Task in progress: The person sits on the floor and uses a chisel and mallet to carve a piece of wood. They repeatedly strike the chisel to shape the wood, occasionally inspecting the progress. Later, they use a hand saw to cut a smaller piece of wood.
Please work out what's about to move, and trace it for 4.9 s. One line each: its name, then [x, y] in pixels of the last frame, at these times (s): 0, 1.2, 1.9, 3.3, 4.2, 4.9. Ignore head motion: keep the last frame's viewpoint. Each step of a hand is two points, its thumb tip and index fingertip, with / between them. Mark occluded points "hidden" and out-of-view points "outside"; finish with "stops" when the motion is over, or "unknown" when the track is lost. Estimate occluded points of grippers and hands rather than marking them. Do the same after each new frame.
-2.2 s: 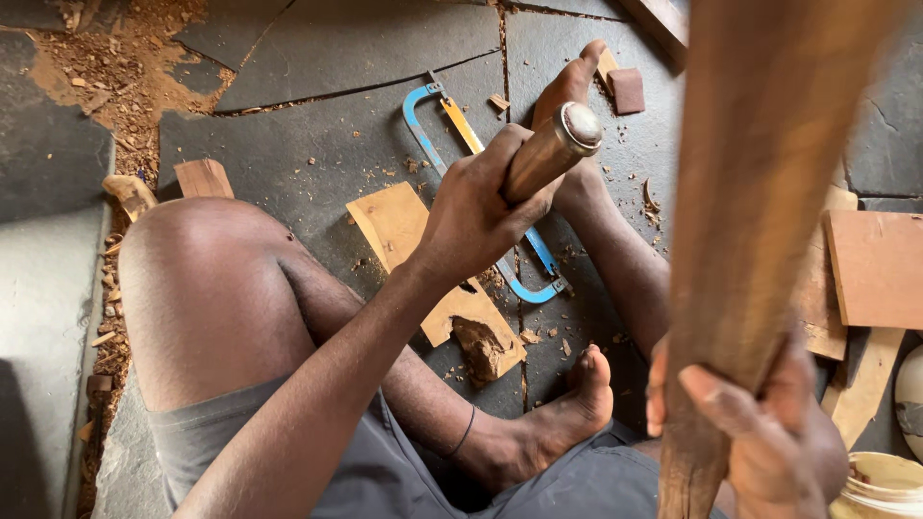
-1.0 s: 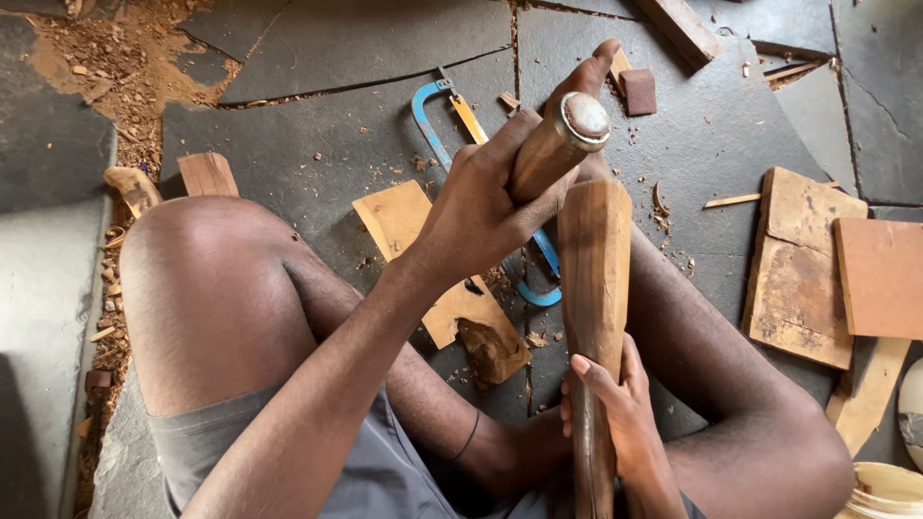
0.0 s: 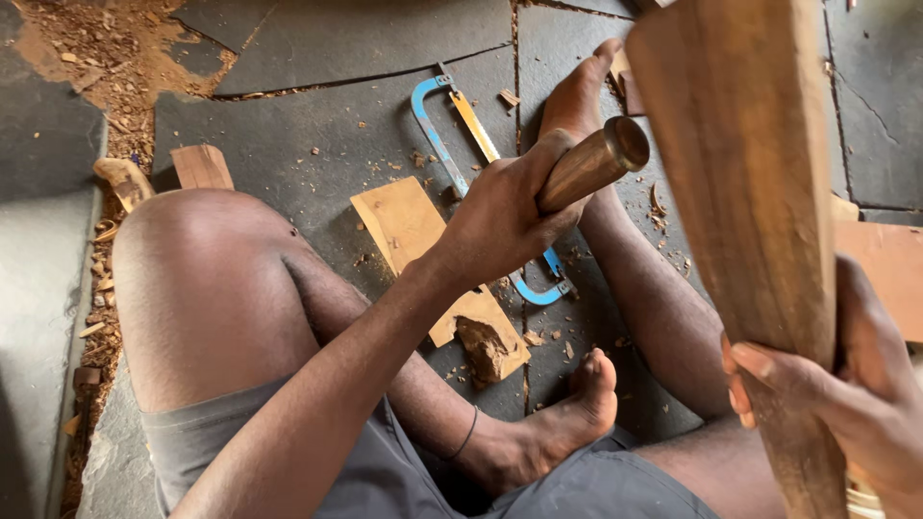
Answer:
wooden-handled chisel: [565, 182] [535, 146] [556, 170] [572, 170] [563, 173] [561, 180]
club-shaped wooden mallet: [757, 231] [656, 336] [644, 336] [862, 255] [810, 237] [715, 239]
left hand: [584, 200]/[564, 165] [569, 176]/[560, 121] [578, 199]/[576, 154] [590, 194]/[570, 156] [581, 195]/[556, 159] [572, 205]/[559, 161]
right hand: [752, 346]/[770, 287] [640, 392]/[657, 352] [634, 387]/[630, 356] [822, 321]/[781, 308] [748, 337]/[780, 261] [703, 346]/[718, 282]

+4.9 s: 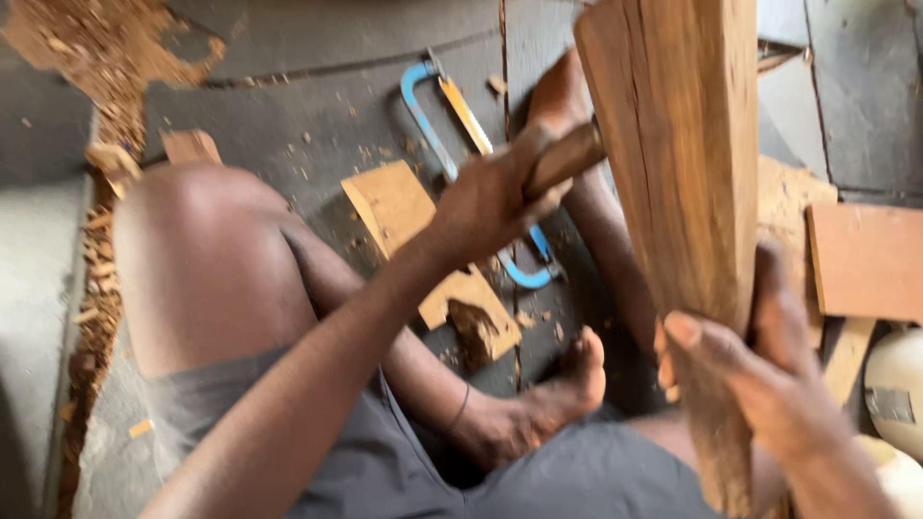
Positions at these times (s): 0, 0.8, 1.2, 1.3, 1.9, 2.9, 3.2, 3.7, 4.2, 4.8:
wooden-handled chisel: [548, 172] [529, 148] [538, 156] [540, 152] [552, 173] [528, 161] [512, 162] [536, 177] [544, 172] [558, 169]
club-shaped wooden mallet: [692, 223] [569, 330] [569, 333] [568, 330] [689, 216] [806, 338] [649, 204] [688, 214] [746, 213] [793, 225]
left hand: [559, 196]/[546, 154] [550, 174]/[542, 120] [554, 179]/[547, 140] [555, 179]/[550, 138] [560, 195]/[555, 149] [545, 188]/[538, 141] [536, 178]/[534, 131] [550, 202]/[539, 158] stops
right hand: [682, 323]/[696, 265] [560, 353]/[572, 321] [560, 352]/[574, 318] [565, 353]/[575, 321] [692, 331]/[709, 273] [816, 374]/[744, 341] [654, 348]/[720, 260] [683, 321]/[714, 250] [717, 308]/[736, 256] [747, 295]/[750, 249]

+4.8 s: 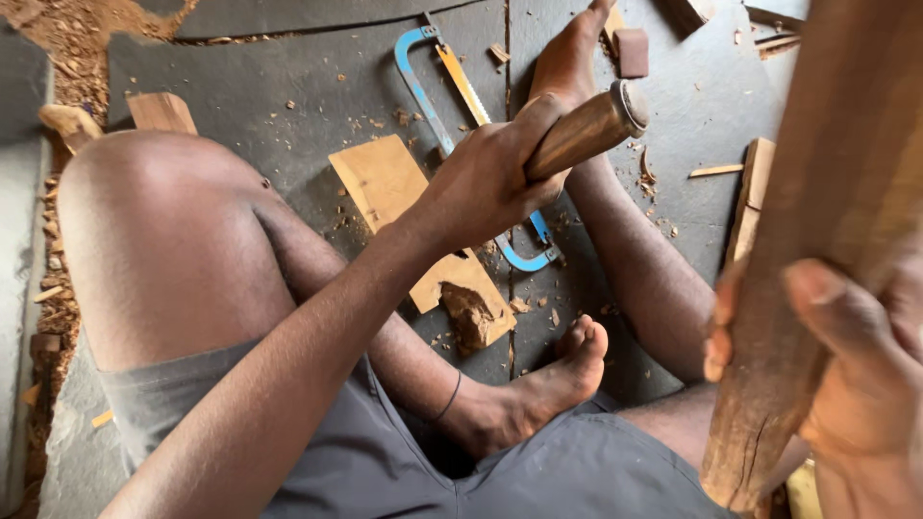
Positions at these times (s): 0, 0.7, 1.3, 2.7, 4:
wooden-handled chisel: [560, 146] [550, 150] [507, 122] [376, 115] [274, 122]
club-shaped wooden mallet: [822, 216] [715, 226] [593, 321] [595, 205] [576, 244]
left hand: [557, 182]/[546, 134] [547, 183]/[543, 140] [538, 151]/[542, 103] [418, 114]/[403, 134] [323, 66]/[312, 110]
right hand: [766, 294]/[768, 241] [717, 317]/[724, 249] [587, 349]/[586, 336] [605, 349]/[642, 233] [440, 252]/[433, 236]

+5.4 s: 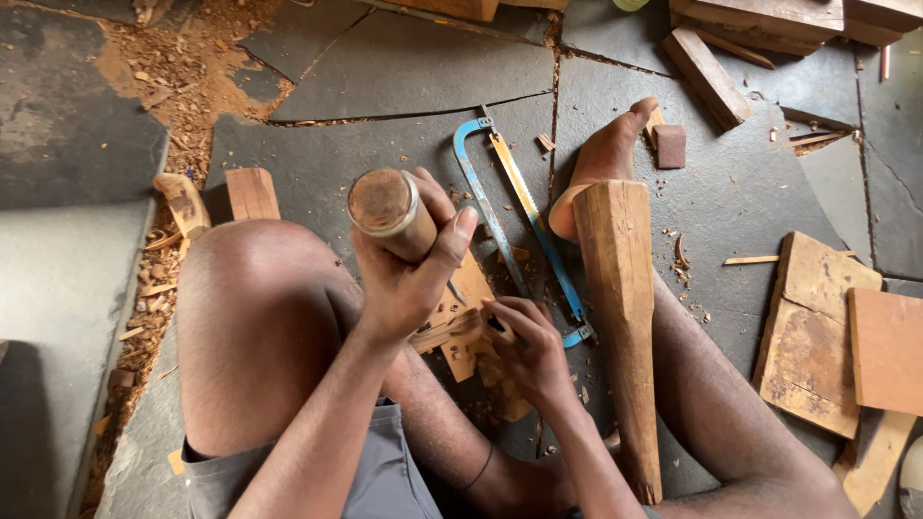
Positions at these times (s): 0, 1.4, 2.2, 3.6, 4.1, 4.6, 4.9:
wooden-handled chisel: [410, 234] [461, 222] [463, 224] [486, 233] [476, 246] [480, 244] [494, 255]
club-shaped wooden mallet: [625, 324] [633, 315] [627, 312] outside outside outside outside
left hand: [467, 213]/[450, 223] [507, 218]/[482, 242] [508, 217]/[483, 241] [543, 230]/[512, 242] [527, 247]/[504, 252] [539, 244]/[518, 250] [547, 256]/[530, 260]
right hand: [486, 337]/[483, 303] [605, 367]/[666, 320] [602, 370]/[664, 322] [561, 275]/[605, 179] [504, 212]/[549, 101] [551, 284]/[595, 147] [653, 415]/[700, 255]

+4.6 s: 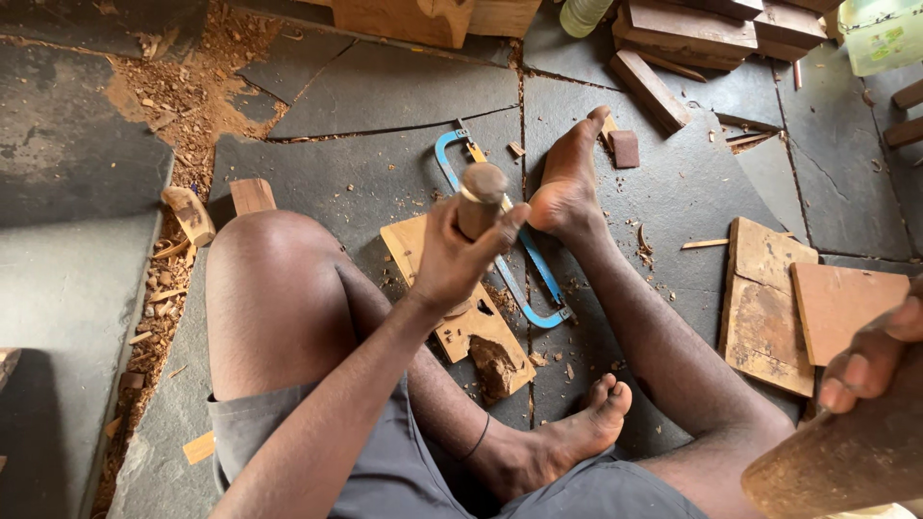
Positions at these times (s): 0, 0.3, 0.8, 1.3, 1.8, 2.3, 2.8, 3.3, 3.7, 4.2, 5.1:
wooden-handled chisel: [475, 221] [486, 231] [488, 239] [489, 243] [489, 244] [439, 213] [479, 174] [483, 224] [473, 227] [499, 226] [470, 230]
club-shaped wooden mallet: [851, 454] [856, 388] [683, 234] [683, 232] [663, 233] [615, 291] [583, 354] stops
left hand: [524, 216]/[506, 225] [531, 228]/[517, 234] [531, 237]/[521, 240] [528, 243]/[519, 246] [528, 245]/[521, 244] [483, 199]/[473, 215] [516, 197]/[495, 163] [536, 224]/[509, 236] [522, 226]/[501, 239] [539, 229]/[517, 236] [515, 228]/[497, 241]
right hand: [537, 232]/[563, 127] [623, 326]/[649, 205] [669, 356]/[712, 232] [649, 356]/[693, 235] [644, 367]/[701, 227] [616, 375]/[645, 292] [578, 361]/[577, 351] stops

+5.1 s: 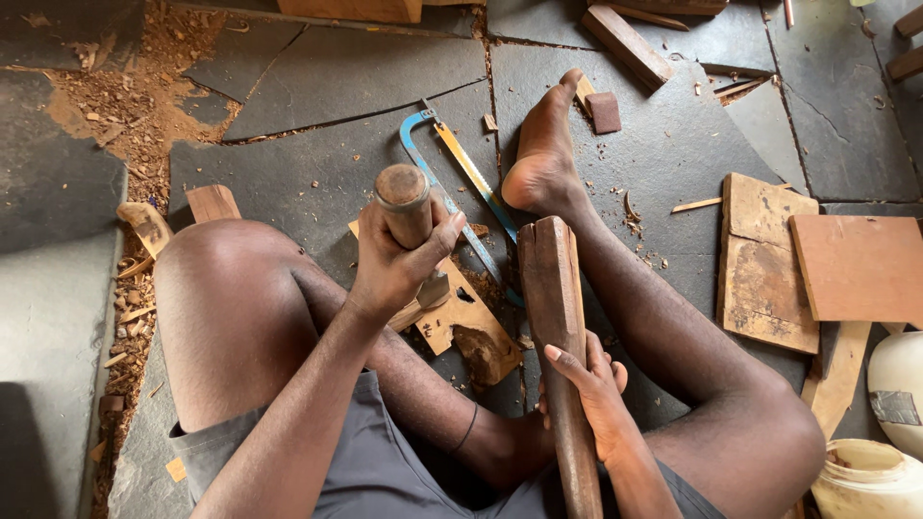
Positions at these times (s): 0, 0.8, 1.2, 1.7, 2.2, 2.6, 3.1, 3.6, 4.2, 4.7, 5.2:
wooden-handled chisel: [412, 228] [462, 263] [460, 259] [443, 248] [354, 213] [373, 226] [374, 226] [376, 224] [419, 231] [437, 233] [458, 239]
club-shaped wooden mallet: [558, 346] [777, 194] [622, 275] [582, 299] [566, 307] [550, 304] [548, 305] [539, 290] [547, 290] [581, 289] [673, 197]
left hand: [461, 220]/[443, 236] [493, 273]/[483, 251] [491, 277]/[481, 253] [475, 257]/[462, 242] [401, 189]/[381, 199] [426, 205]/[405, 218] [427, 208]/[404, 216] [428, 206]/[405, 214] [469, 222]/[447, 240] [488, 233]/[475, 233] [485, 254]/[474, 219]
right hand: [550, 348]/[556, 332] [711, 396]/[707, 288] [635, 415]/[675, 280] [588, 403]/[621, 289] [546, 326]/[577, 292] [527, 330]/[577, 290] [524, 334]/[571, 284] [519, 316]/[563, 249] [531, 320]/[575, 253] [561, 334]/[565, 304] [681, 378]/[668, 279]

